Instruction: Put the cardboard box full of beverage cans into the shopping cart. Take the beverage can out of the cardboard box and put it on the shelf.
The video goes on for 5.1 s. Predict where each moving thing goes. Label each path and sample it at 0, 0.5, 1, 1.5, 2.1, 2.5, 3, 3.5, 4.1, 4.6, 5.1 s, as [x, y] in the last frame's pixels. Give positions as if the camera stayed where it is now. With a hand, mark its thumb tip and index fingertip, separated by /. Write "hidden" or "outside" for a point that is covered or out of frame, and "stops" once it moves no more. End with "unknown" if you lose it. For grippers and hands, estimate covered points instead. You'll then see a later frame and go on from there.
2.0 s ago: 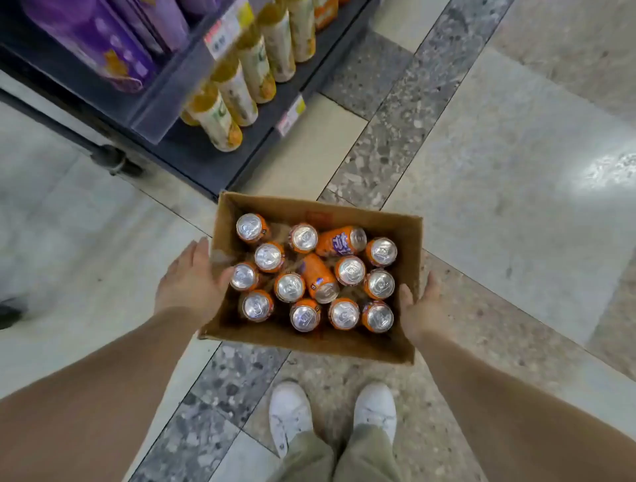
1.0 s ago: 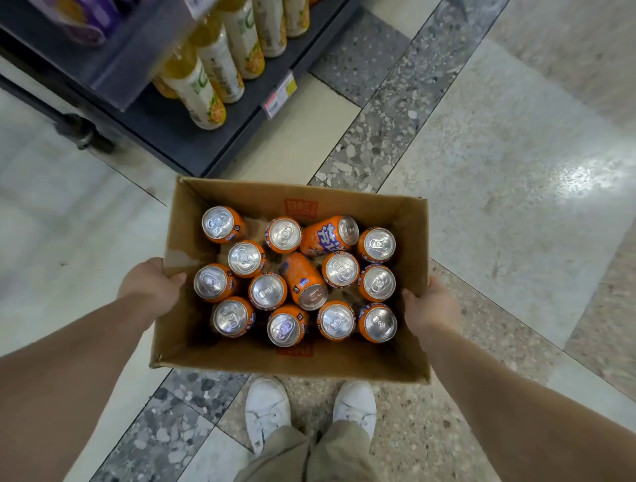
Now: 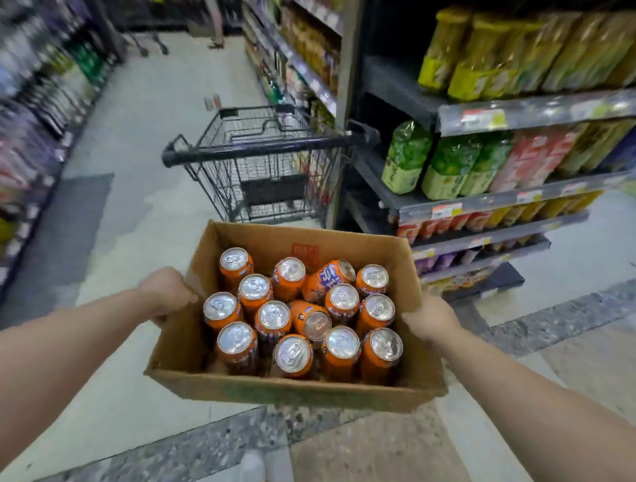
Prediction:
open cardboard box of cans: [301, 318] [72, 286] outside [21, 89] [169, 46] [228, 61] [247, 104] [260, 143] [265, 158] [264, 140] [264, 140]
left hand: [189, 302]/[180, 306] outside outside outside [146, 24]/[146, 23] [233, 43]/[233, 42] [261, 86]/[257, 84] [261, 126]/[256, 124] [265, 137]/[264, 137] [255, 140]/[272, 139] [258, 145]/[274, 144]
right hand: [402, 316]/[405, 314] [208, 255]/[218, 257] [102, 171]/[114, 174] [116, 79]/[126, 84] [220, 58]/[234, 62] [251, 82]/[260, 87] [249, 134]/[250, 140] [273, 168]/[276, 174] [273, 185]/[277, 193] [266, 145]/[279, 147] [268, 151]/[286, 148]

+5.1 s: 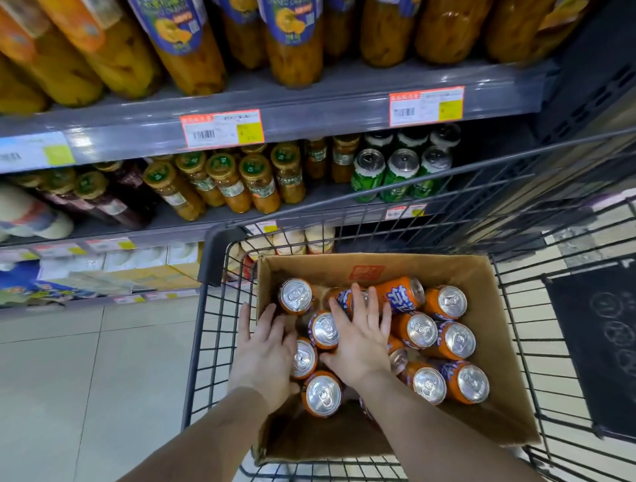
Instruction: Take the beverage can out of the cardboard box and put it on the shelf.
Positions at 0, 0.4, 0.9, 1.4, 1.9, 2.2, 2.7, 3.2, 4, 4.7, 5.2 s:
orange Fanta can: [325, 330] [332, 330] [349, 312] hidden hidden hidden hidden hidden hidden hidden hidden
left hand: [301, 377]/[293, 324] [305, 374]/[295, 333] [291, 407]/[262, 293] unknown
right hand: [318, 347]/[331, 292] [321, 348]/[333, 301] [318, 363]/[339, 269] unknown

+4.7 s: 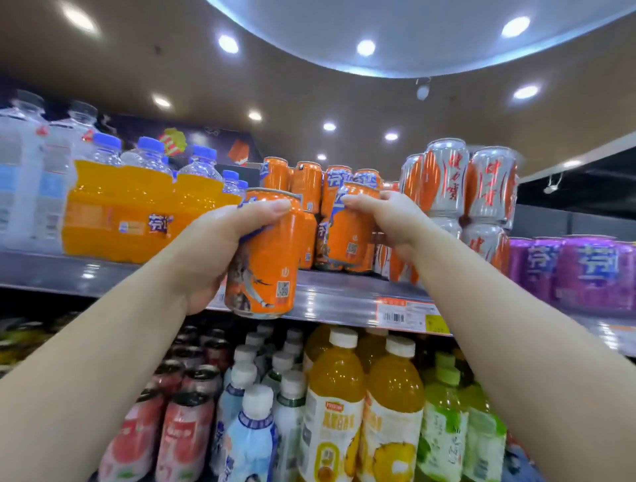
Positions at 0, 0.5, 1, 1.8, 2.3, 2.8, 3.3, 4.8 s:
orange Fanta can: [264, 252] [258, 253] [266, 239] [288, 222] [324, 243] [353, 250] [356, 246] [368, 244]
orange Fanta can: [351, 227] [347, 242] [342, 248] [336, 248] [334, 246] stops
left hand: [290, 208]/[299, 213] [267, 211]/[278, 214] [278, 186]/[281, 202] [306, 178]/[297, 194] [350, 205]/[334, 218] [321, 248]/[304, 210] [320, 253]/[309, 211] [321, 249]/[310, 225]
right hand: [339, 198]/[357, 197] [337, 217]/[353, 213] [324, 249]/[348, 221] [326, 252]/[351, 242] [310, 246]/[328, 217] [349, 242]/[378, 208] [345, 258]/[344, 228] [329, 249]/[351, 262]

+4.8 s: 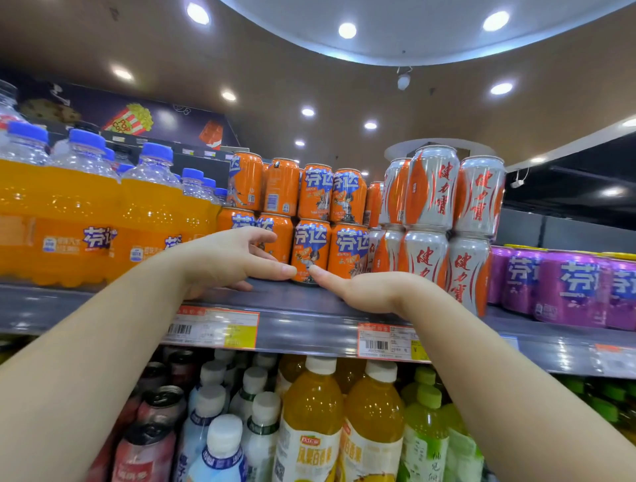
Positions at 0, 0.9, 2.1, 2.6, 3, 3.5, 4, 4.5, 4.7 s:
left hand: [298, 273]/[286, 235] [297, 281]/[287, 233] [297, 277]/[294, 236] [393, 319]/[385, 255] outside outside outside outside outside
right hand: [307, 266]/[330, 274] [319, 286]/[332, 249] [291, 277]/[302, 262] [403, 326]/[397, 281] outside unknown

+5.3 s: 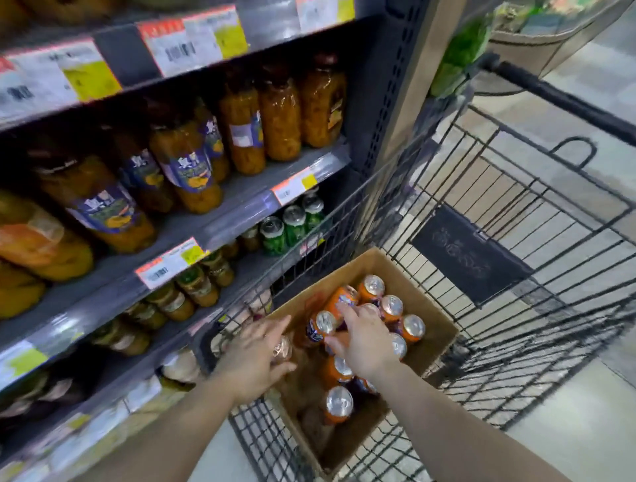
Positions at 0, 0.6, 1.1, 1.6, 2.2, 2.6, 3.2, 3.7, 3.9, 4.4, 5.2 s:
orange Fanta can: [280, 350] [280, 350] [289, 354] [285, 330] hidden hidden hidden hidden hidden hidden hidden
orange Fanta can: [317, 328] [317, 328] [314, 327] [322, 299] hidden hidden hidden hidden hidden hidden hidden
left hand: [296, 360]/[288, 310] [276, 360]/[267, 325] [299, 361]/[279, 338] [305, 356]/[279, 313] unknown
right hand: [326, 335]/[338, 299] [313, 341]/[324, 303] [308, 340]/[316, 308] [320, 331]/[314, 285] unknown

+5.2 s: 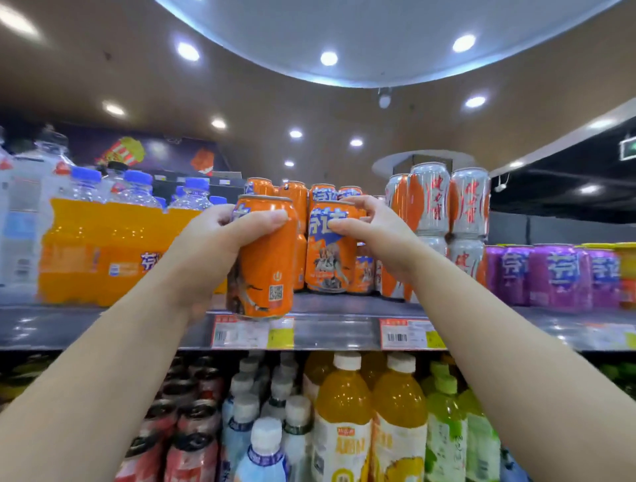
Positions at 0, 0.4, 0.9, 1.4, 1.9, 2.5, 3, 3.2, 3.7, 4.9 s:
orange Fanta can: [265, 256] [260, 244] [258, 248] [239, 245] [222, 262] [258, 243] [306, 256] [299, 262] [296, 263] [370, 285]
orange Fanta can: [331, 246] [320, 264] [314, 267] [284, 265] [265, 261] [257, 256] [257, 256] [257, 256] [257, 256] hidden
left hand: [282, 218]/[283, 226] [281, 212]/[271, 213] [276, 216]/[267, 213] [251, 214]/[245, 224] [235, 231]/[231, 236] [276, 211]/[263, 225] [293, 291]/[272, 264] [283, 313]/[267, 268] [279, 309]/[263, 254] outside/[607, 398]
right hand: [328, 225]/[337, 203] [314, 242]/[325, 225] [306, 285]/[323, 255] [285, 282]/[296, 260] [263, 277]/[276, 261] [282, 225]/[270, 224] [295, 266]/[299, 248] [293, 271]/[301, 256] [287, 278]/[303, 254] outside

